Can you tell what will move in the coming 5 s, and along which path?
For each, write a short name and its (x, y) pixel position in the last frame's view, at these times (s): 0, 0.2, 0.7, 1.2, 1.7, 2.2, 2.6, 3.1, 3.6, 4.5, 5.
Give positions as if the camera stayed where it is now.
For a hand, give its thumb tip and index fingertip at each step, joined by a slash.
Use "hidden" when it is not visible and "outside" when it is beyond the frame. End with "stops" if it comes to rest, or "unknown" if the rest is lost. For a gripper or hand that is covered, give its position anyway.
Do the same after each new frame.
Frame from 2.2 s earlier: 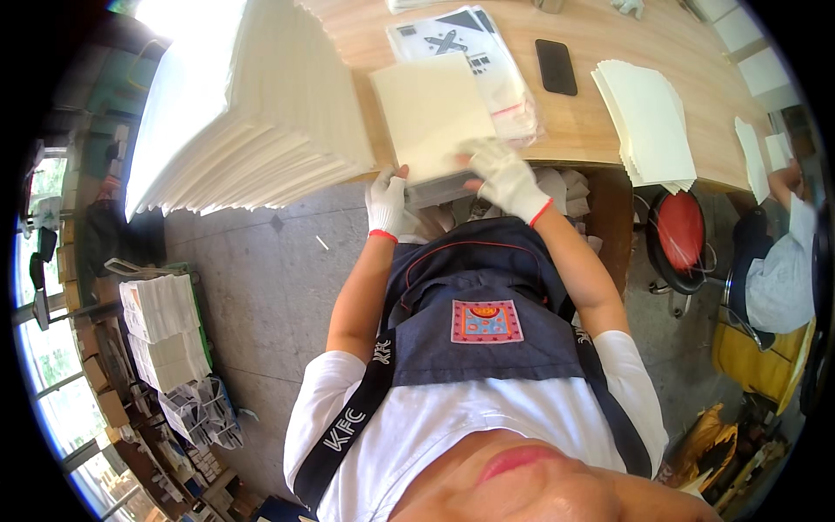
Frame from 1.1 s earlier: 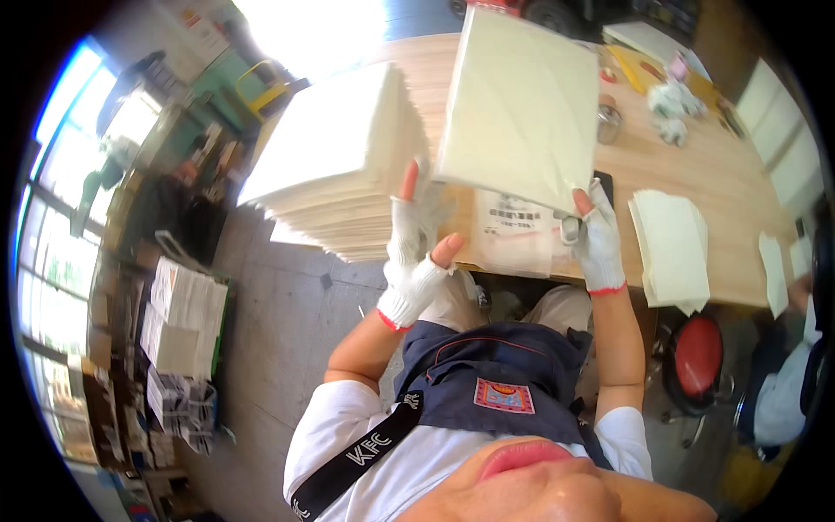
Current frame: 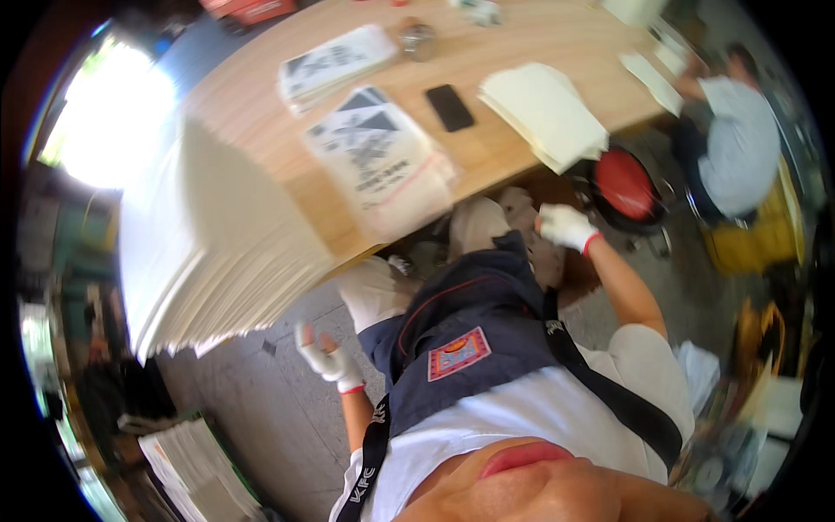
cream paper sheet: (548, 111) (548, 111) (554, 116) (501, 176) (465, 213) (451, 213) (439, 219) (386, 183) (384, 182) (382, 197) (375, 187)
printed clear plastic bag: (378, 159) (378, 159) (378, 159) (373, 153) (373, 149) (365, 161) (351, 178) (385, 184) (385, 186) (382, 197) (374, 187)
left hand: (319, 332)/(303, 322) (393, 265)/(380, 241) (399, 198)/(386, 179) (383, 201)/(384, 195) (363, 210)/(369, 200) (372, 227)/(368, 205) (413, 221)/(416, 208) (425, 244)/(425, 237) (387, 258)/(394, 258) (376, 261)/(372, 266) (368, 242)/(363, 252)
right hand: (541, 221)/(543, 220) (588, 160)/(582, 171) (578, 155)/(576, 159) (571, 190)/(552, 175) (523, 232)/(512, 224) (506, 236)/(494, 230) (497, 245)/(483, 238) (433, 218)/(423, 222) (407, 256)/(403, 249) (448, 213)/(453, 207) (443, 209)/(442, 217)

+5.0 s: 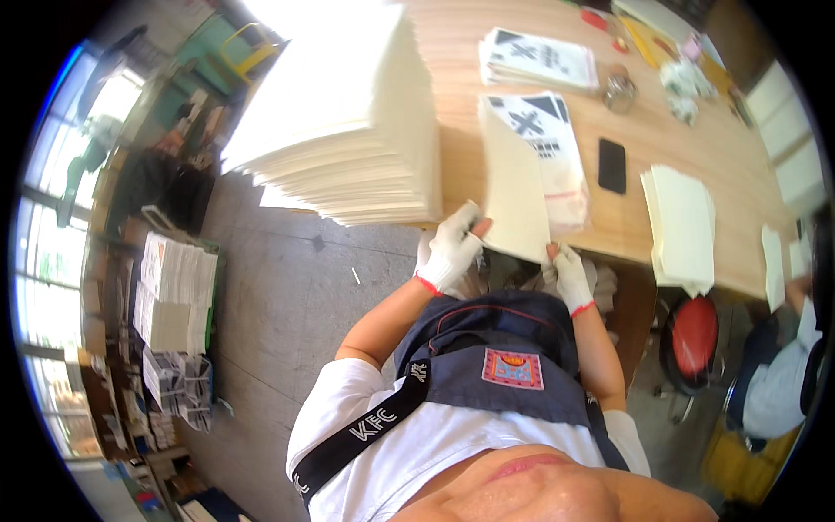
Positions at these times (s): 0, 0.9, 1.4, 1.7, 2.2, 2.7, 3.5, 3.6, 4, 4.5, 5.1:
cream paper sheet: (514, 185) (314, 83) (327, 79) stops
printed clear plastic bag: (514, 185) (314, 83) (327, 79) stops
cream paper sheet: (682, 226) (682, 226) (682, 226) (686, 231) (683, 228) (676, 236) (566, 241) (567, 243) (559, 242) (532, 189) (531, 182)
printed clear plastic bag: (551, 154) (551, 154) (551, 154) (551, 154) (551, 154) (537, 160) (539, 152) (541, 152) (519, 164) (532, 177) (532, 179)
left hand: (481, 225)/(470, 230) (231, 148)/(250, 110) (298, 242)/(300, 227) (409, 261)/(416, 256) (525, 205)/(529, 193) (508, 185)/(514, 175) (498, 188)/(510, 182) (497, 195)/(511, 187) (508, 211)/(517, 200) (524, 261)/(530, 259) (486, 243)/(491, 246)
right hand: (552, 243)/(546, 249) (403, 55)/(395, 34) (603, 220)/(594, 204) (683, 282)/(676, 282) (679, 274)/(672, 279) (686, 288)/(686, 278) (602, 286)/(599, 275) (595, 286)/(594, 277) (592, 292)/(587, 284) (560, 247)/(552, 239) (498, 251)/(504, 245)

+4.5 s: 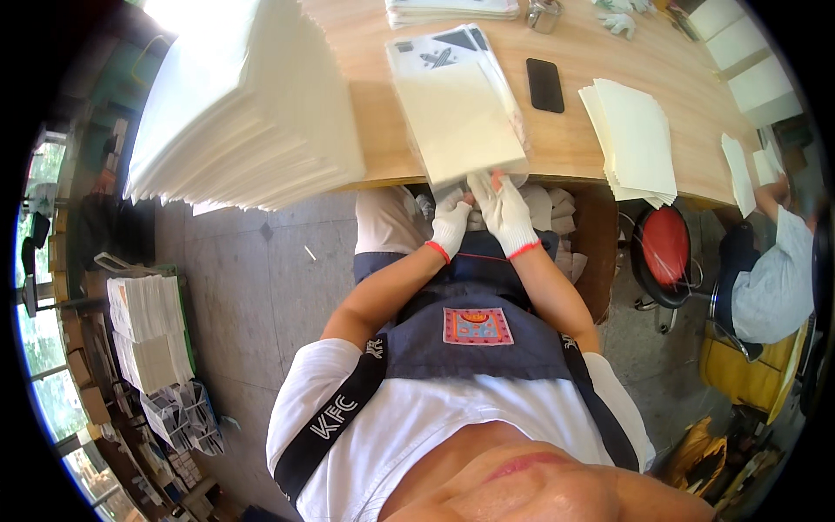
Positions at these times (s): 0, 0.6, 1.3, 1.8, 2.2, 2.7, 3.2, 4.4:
cream paper sheet: (462, 124) (456, 117) (450, 128) (443, 144) (434, 132) (176, 78) (192, 74) (192, 74)
printed clear plastic bag: (457, 111) (456, 113) (451, 133) (442, 144) (435, 132) (179, 76) (192, 74) (192, 74)
cream paper sheet: (634, 138) (634, 138) (634, 138) (634, 138) (634, 138) (634, 138) (634, 138) (581, 166)
printed clear plastic bag: (476, 65) (476, 65) (476, 65) (476, 65) (476, 65) (476, 65) (476, 65) (451, 92)
left hand: (467, 199)/(473, 196) (422, 190)/(428, 191) (418, 201)/(431, 183) (400, 195)/(394, 197) (402, 200)/(389, 186) (121, 177)/(123, 153) (290, 246)/(292, 234) (438, 133)/(442, 118)
right hand: (502, 178)/(492, 172) (435, 195)/(440, 188) (550, 215)/(553, 204) (502, 182)/(506, 184) (496, 175)/(492, 179) (251, 41)/(271, 56) (572, 177)/(561, 178) (632, 211)/(626, 193)

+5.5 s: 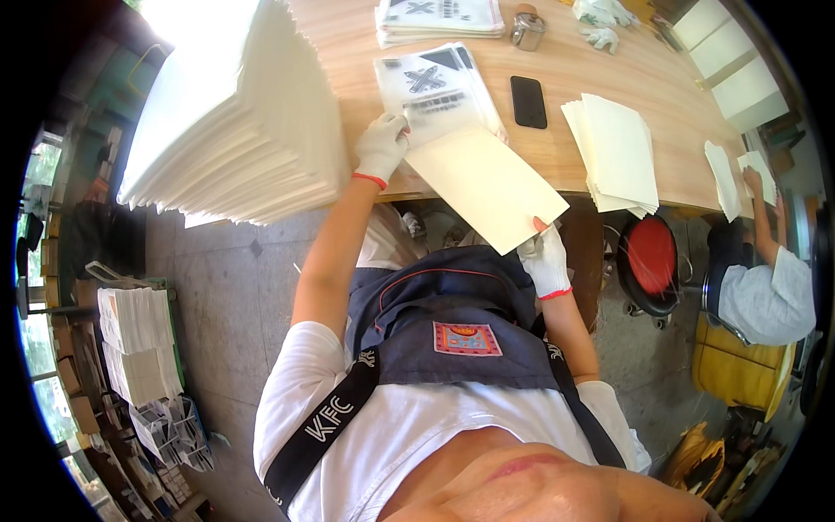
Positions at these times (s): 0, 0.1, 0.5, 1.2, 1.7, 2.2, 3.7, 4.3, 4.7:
cream paper sheet: (487, 185) (485, 184) (485, 187) (481, 193) (473, 196) (471, 207) (441, 147) (422, 160) (423, 146)
printed clear plastic bag: (437, 102) (434, 103) (431, 104) (423, 108) (409, 117) (413, 130) (443, 153) (422, 160) (422, 146)
left hand: (398, 135)/(405, 130) (395, 133)/(406, 127) (394, 147)/(412, 135) (393, 168)/(402, 147) (390, 173)/(394, 163) (457, 202)/(456, 184) (397, 219)/(401, 204) (389, 208)/(381, 215) (393, 188)/(381, 187)
right hand: (537, 217)/(534, 203) (538, 219)/(533, 206) (538, 223)/(532, 210) (533, 226)/(527, 218) (529, 228)/(519, 221) (517, 255)/(509, 246) (562, 279)/(565, 275) (479, 194)/(488, 198) (476, 191)/(469, 198)

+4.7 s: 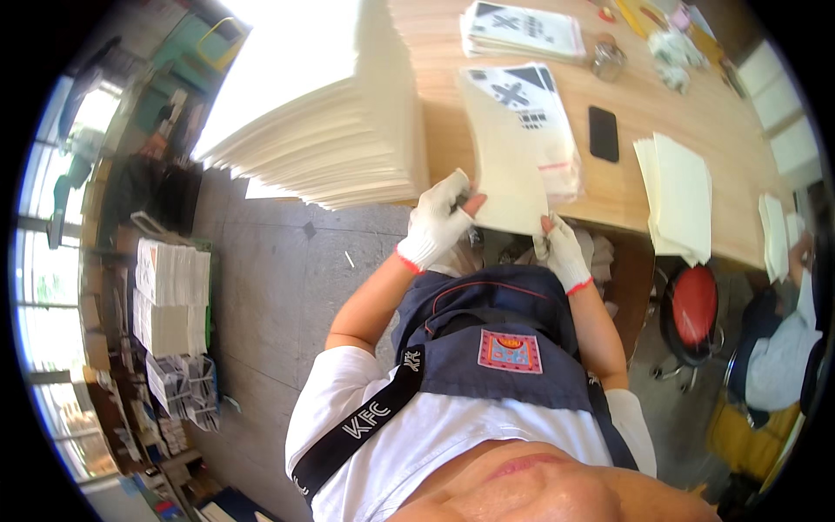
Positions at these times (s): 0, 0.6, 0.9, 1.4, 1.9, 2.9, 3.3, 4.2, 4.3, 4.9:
cream paper sheet: (506, 163) (270, 53) (291, 52) stops
printed clear plastic bag: (506, 163) (270, 53) (291, 52) stops
cream paper sheet: (681, 196) (681, 196) (681, 196) (685, 203) (673, 215) (565, 216) (575, 203) (558, 208) (552, 215) (524, 161)
printed clear plastic bag: (535, 124) (535, 124) (535, 124) (535, 124) (534, 138) (524, 119) (520, 118) (508, 127) (497, 134) (521, 151)
left hand: (475, 198)/(463, 195) (198, 132)/(206, 109) (254, 208)/(260, 197) (470, 236)/(474, 232) (510, 163)/(512, 153) (491, 156)/(496, 147) (492, 157)/(498, 148) (505, 171)/(497, 154) (512, 185)/(515, 171) (518, 235)/(524, 232)
right hand: (547, 215)/(538, 220) (375, 46)/(387, 74) (557, 150)/(544, 165) (669, 238)/(659, 243) (667, 257)/(652, 255) (603, 252)/(600, 241) (614, 241)/(611, 226) (588, 263)/(584, 250) (584, 270)/(578, 256) (553, 216)/(540, 210)

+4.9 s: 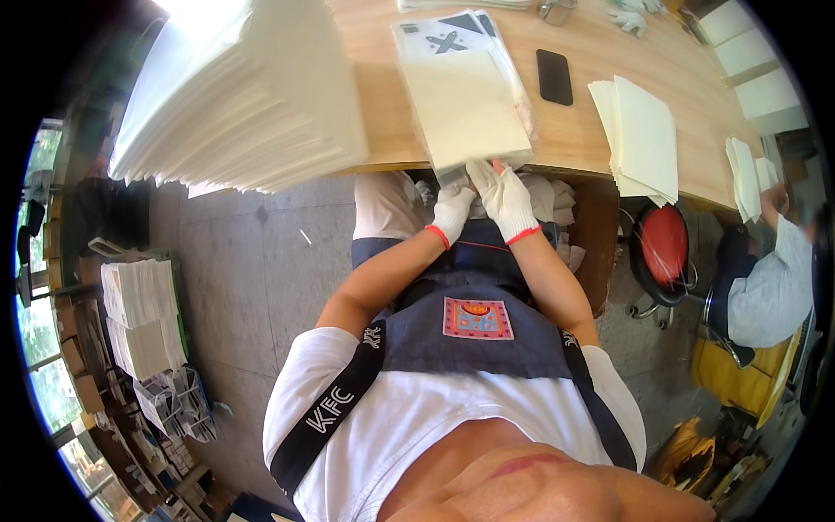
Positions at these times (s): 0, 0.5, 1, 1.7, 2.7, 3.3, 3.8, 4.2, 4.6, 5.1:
cream paper sheet: (466, 111) (464, 108) (459, 119) (445, 134) (186, 38) stops
printed clear plastic bag: (462, 102) (465, 105) (460, 125) (444, 134) (186, 38) stops
cream paper sheet: (643, 136) (643, 136) (643, 136) (643, 136) (643, 136) (646, 144) (637, 152) (617, 159) (517, 188) (515, 169)
printed clear plastic bag: (476, 46) (476, 46) (476, 46) (476, 46) (476, 46) (476, 46) (476, 46) (498, 78) stops
left hand: (469, 189)/(475, 185) (427, 181)/(432, 182) (407, 186)/(410, 181) (400, 178)/(397, 184) (126, 186)/(123, 159) (413, 213)/(421, 207) (449, 139)/(448, 128) (435, 125)/(441, 113) (433, 120)/(440, 108) (419, 109)/(424, 103)
right hand: (504, 165)/(490, 160) (444, 188)/(445, 179) (581, 249)/(583, 250) (504, 172)/(507, 179) (359, 14)/(353, 36) (633, 182)/(623, 182) (623, 198)/(614, 199) (641, 217)/(635, 199) (569, 222)/(554, 204) (552, 212)/(545, 202)

